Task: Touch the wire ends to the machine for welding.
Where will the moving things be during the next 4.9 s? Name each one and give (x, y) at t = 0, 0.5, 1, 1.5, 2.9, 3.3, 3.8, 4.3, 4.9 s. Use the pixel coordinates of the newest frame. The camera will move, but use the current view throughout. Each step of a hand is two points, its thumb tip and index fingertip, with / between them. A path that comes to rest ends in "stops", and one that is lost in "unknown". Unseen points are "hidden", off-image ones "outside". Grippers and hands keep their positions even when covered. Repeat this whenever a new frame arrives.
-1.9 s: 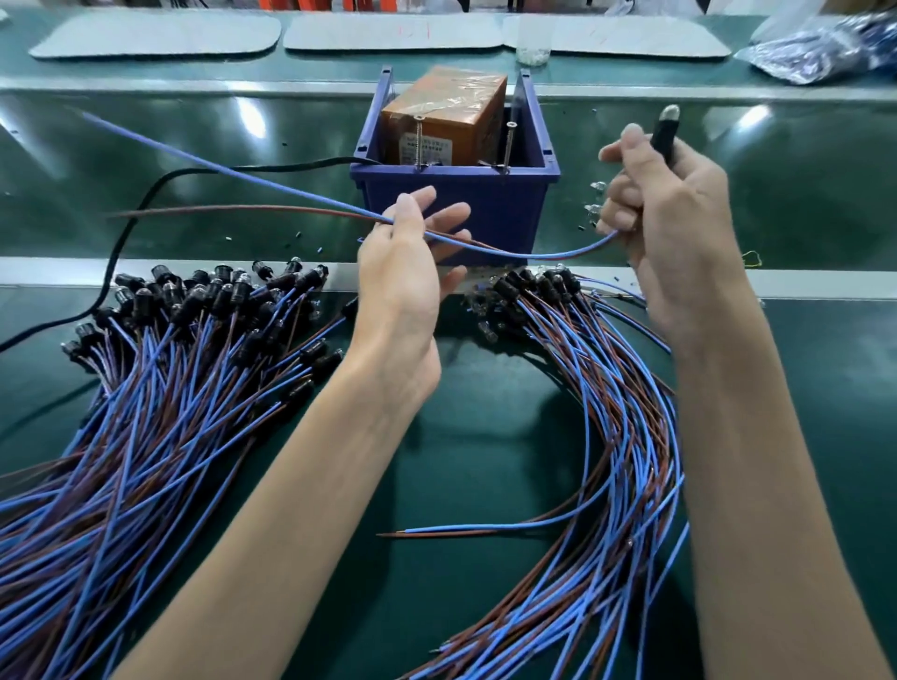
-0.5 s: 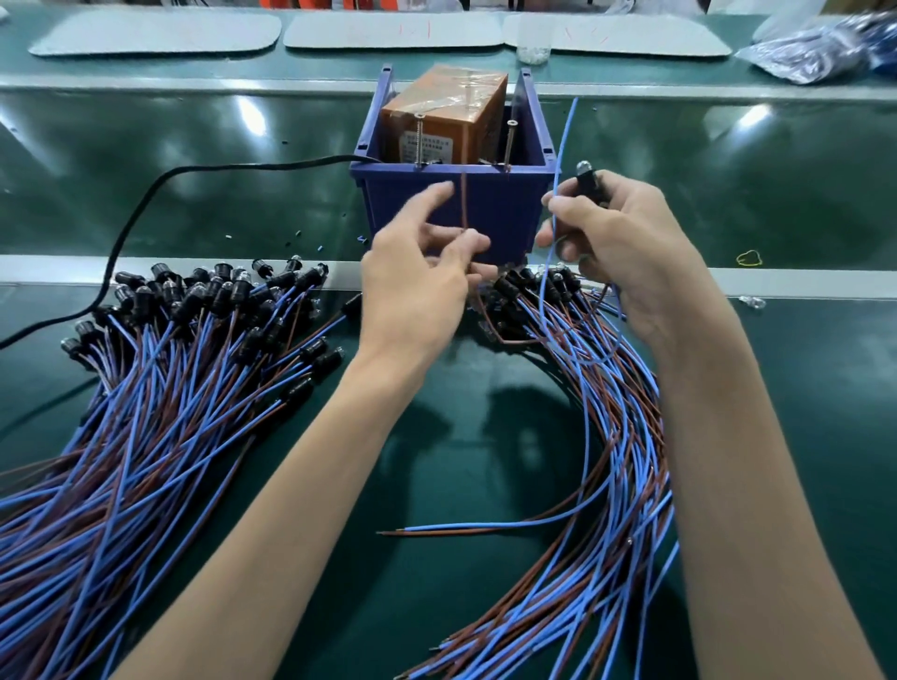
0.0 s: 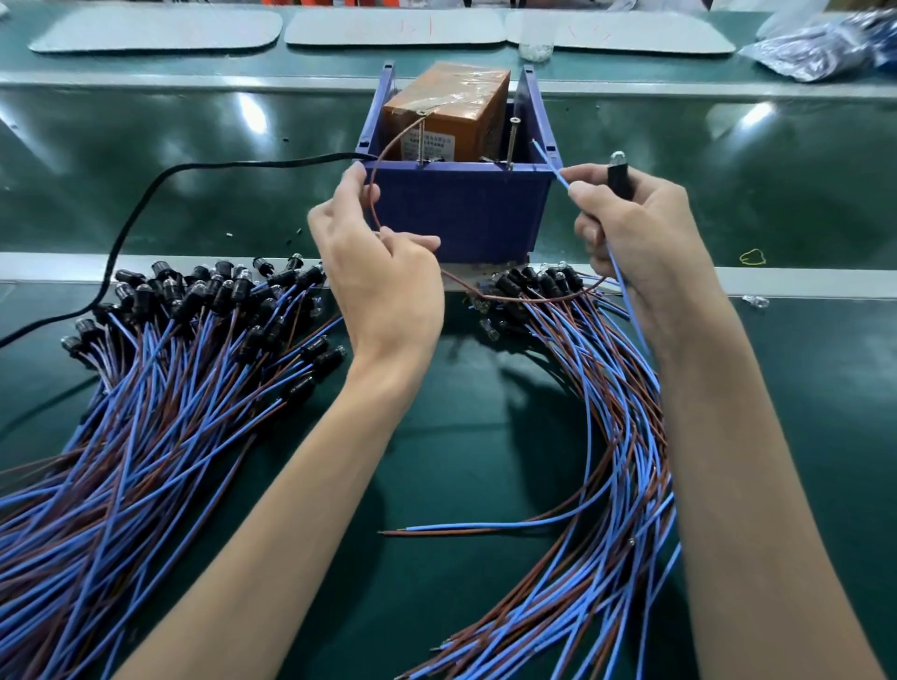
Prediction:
small bulb in black socket with blue and brown wires: (618, 177) (620, 175) (613, 168) (616, 163) (614, 158) (605, 165) (591, 170) (574, 178) (575, 178)
left hand: (375, 241)/(360, 161) (353, 245)/(337, 161) (355, 256)/(328, 170) (391, 266)/(381, 191) (402, 262)/(402, 191) (413, 262)/(417, 190) (429, 265)/(433, 196) (437, 269)/(441, 200) (442, 271)/(440, 204)
right hand: (575, 187)/(561, 178) (574, 183)/(559, 177) (566, 180)/(543, 174) (567, 170)/(543, 169) (563, 171)/(539, 169) (556, 178)/(534, 179) (546, 184)/(522, 187) (533, 194)/(508, 201) (528, 190)/(511, 199)

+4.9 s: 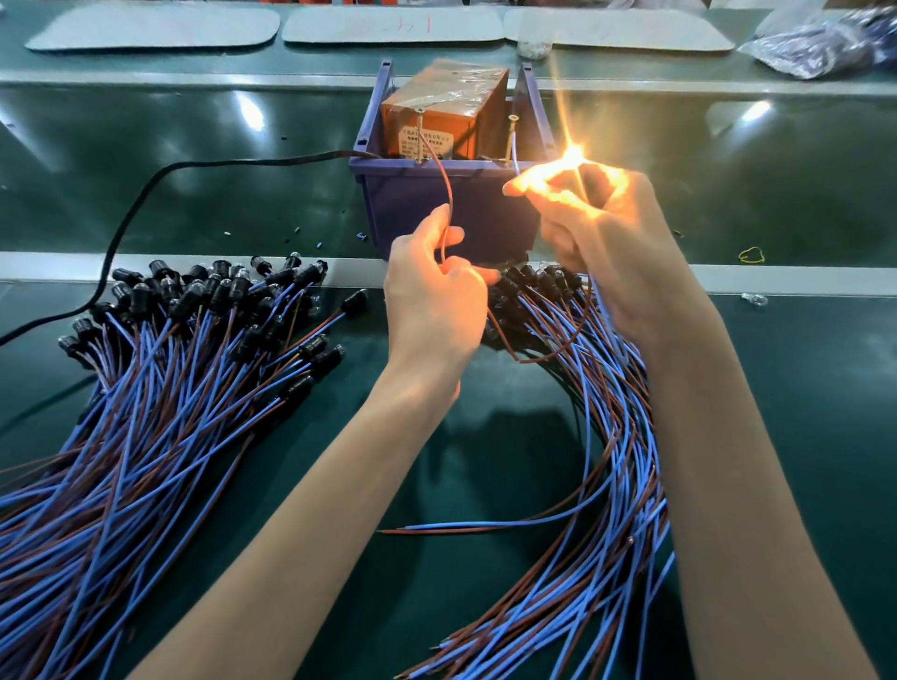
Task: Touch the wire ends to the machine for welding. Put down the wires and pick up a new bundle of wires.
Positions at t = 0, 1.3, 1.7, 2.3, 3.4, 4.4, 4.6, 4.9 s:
small bulb in black socket with blue and brown wires: (575, 174) (740, 40) (727, 77) (579, 201) (554, 272) hidden hidden hidden
small bulb in black socket with blue and brown wires: (327, 359) (327, 359) (327, 359) (327, 359) (336, 360) (504, 215) (594, 155) (699, 112)
left hand: (441, 268)/(439, 200) (586, 301)/(574, 318) (596, 351)/(585, 323) (566, 444)/(545, 447) (334, 369)/(345, 337) (505, 216)/(513, 183) (520, 269)/(542, 246) (521, 226)/(531, 245)
right hand: (527, 186)/(510, 196) (705, 59)/(668, 53) (699, 100)/(671, 77) (565, 212)/(553, 216) (539, 282)/(546, 267) (436, 263)/(424, 262) (516, 163)/(505, 175) (648, 92)/(590, 131)

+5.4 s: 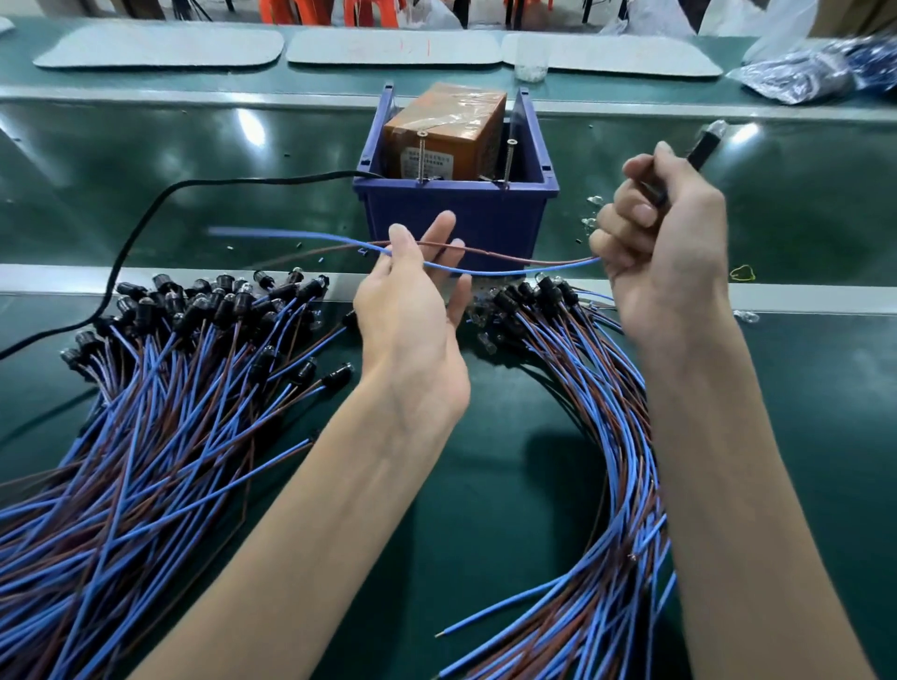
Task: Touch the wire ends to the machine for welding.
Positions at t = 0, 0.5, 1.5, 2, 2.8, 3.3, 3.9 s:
small bulb in black socket with blue and brown wires: (702, 147) (622, 174) (586, 204) stops
left hand: (395, 227)/(420, 224) (518, 252)/(523, 254) (382, 214)/(386, 171) (368, 236)/(394, 205) (380, 233)/(412, 208) (394, 238)/(424, 208) (395, 238)/(425, 208)
right hand: (648, 153)/(632, 173) (543, 203)/(534, 223) (536, 230)/(516, 228) (550, 219)/(529, 220) (540, 225)/(517, 225) stops

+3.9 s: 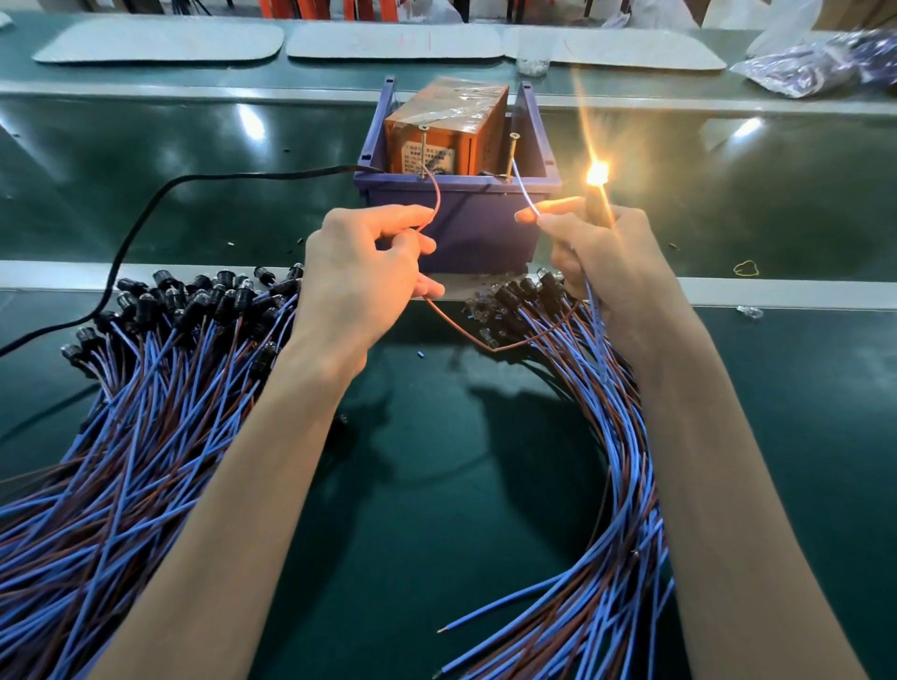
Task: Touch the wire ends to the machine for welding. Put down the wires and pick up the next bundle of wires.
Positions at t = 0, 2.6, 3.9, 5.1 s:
small bulb in black socket with blue and brown wires: (597, 198) (549, 288) hidden hidden
small bulb in black socket with blue and brown wires: (336, 426) (336, 426) (339, 440) (671, 141)
left hand: (397, 233)/(426, 202) (602, 527)/(507, 524) (354, 441)/(351, 404) (369, 241)/(416, 228)
right hand: (541, 218)/(520, 218) (534, 320)/(547, 316) (482, 294)/(498, 298) (594, 138)/(547, 194)

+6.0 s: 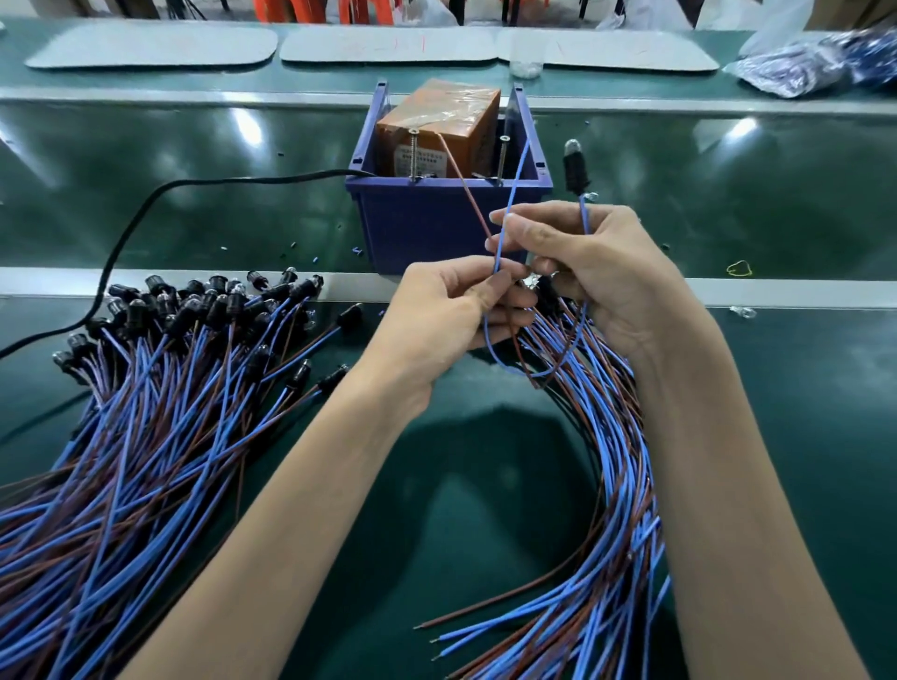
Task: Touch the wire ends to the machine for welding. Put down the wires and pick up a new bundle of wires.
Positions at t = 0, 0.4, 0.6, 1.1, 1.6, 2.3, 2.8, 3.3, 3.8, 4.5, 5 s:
small bulb in black socket with blue and brown wires: (575, 170) (543, 193) (563, 177) (623, 172) (592, 193) (585, 193) (579, 197) (576, 198) (576, 202) (573, 201) (569, 202)
left hand: (505, 270)/(534, 271) (457, 263)/(488, 247) (414, 235)/(399, 164) (373, 222)/(370, 182) (370, 244)/(387, 205) (372, 247)/(395, 210) (382, 243)/(407, 217) (391, 240)/(417, 219) (399, 239)/(427, 217) (400, 237)/(425, 208) (483, 293)/(490, 253)
right hand: (502, 225)/(494, 225) (482, 251)/(494, 255) (509, 205)/(498, 242) (577, 199)/(547, 191) (547, 222)/(521, 219) (538, 223)/(511, 218) (528, 218)/(502, 220) (525, 223)/(501, 224) (525, 223)/(500, 224) (522, 227)/(496, 228) (532, 178)/(483, 248)

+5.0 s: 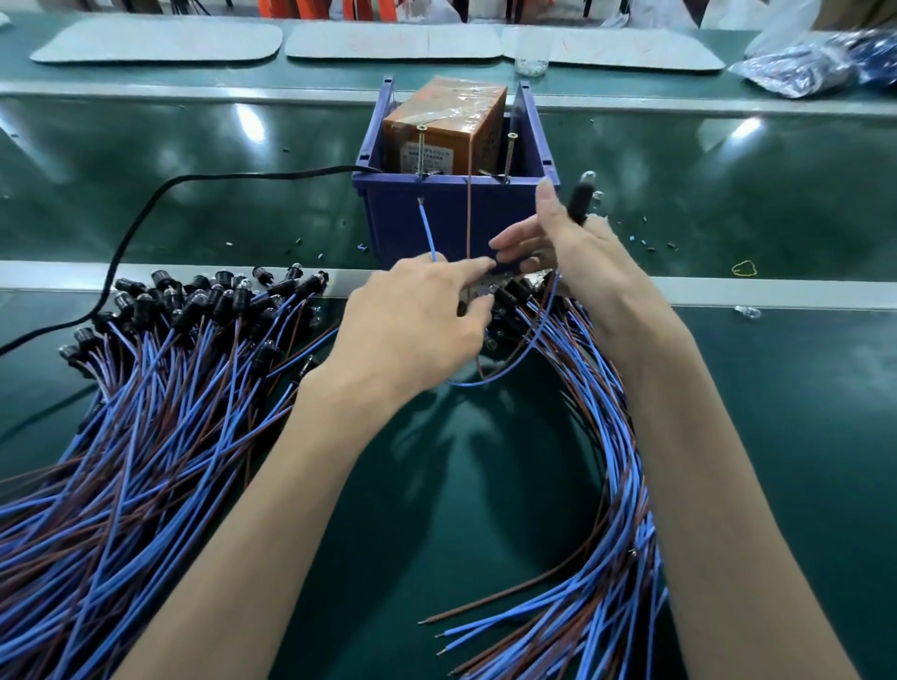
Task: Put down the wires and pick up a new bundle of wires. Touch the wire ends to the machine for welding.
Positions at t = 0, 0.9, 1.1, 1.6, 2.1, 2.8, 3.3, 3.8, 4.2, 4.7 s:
small bulb in black socket with blue and brown wires: (580, 199) (665, 200) (609, 228) (568, 248) (562, 255) (552, 288) hidden hidden hidden hidden
small bulb in black socket with blue and brown wires: hidden hidden (338, 377) (338, 377) (338, 377) (342, 374) (483, 233) (621, 163) (629, 147) (608, 186)
left hand: (490, 291)/(497, 251) (570, 482)/(480, 494) (611, 571)/(587, 476) (667, 526)/(623, 486) (586, 479)/(526, 472) (366, 394)/(332, 359) (496, 251)/(480, 245) (441, 242)/(509, 272) (362, 250)/(395, 233) (528, 259)/(562, 266)
right hand: (540, 175)/(491, 245) (625, 184)/(590, 250) (559, 255)/(578, 289) (547, 309)/(572, 309) (544, 316)/(568, 312) (539, 321)/(561, 317) (450, 343)/(437, 326) (562, 156)/(508, 209) (585, 164)/(557, 207) (560, 195)/(543, 252)

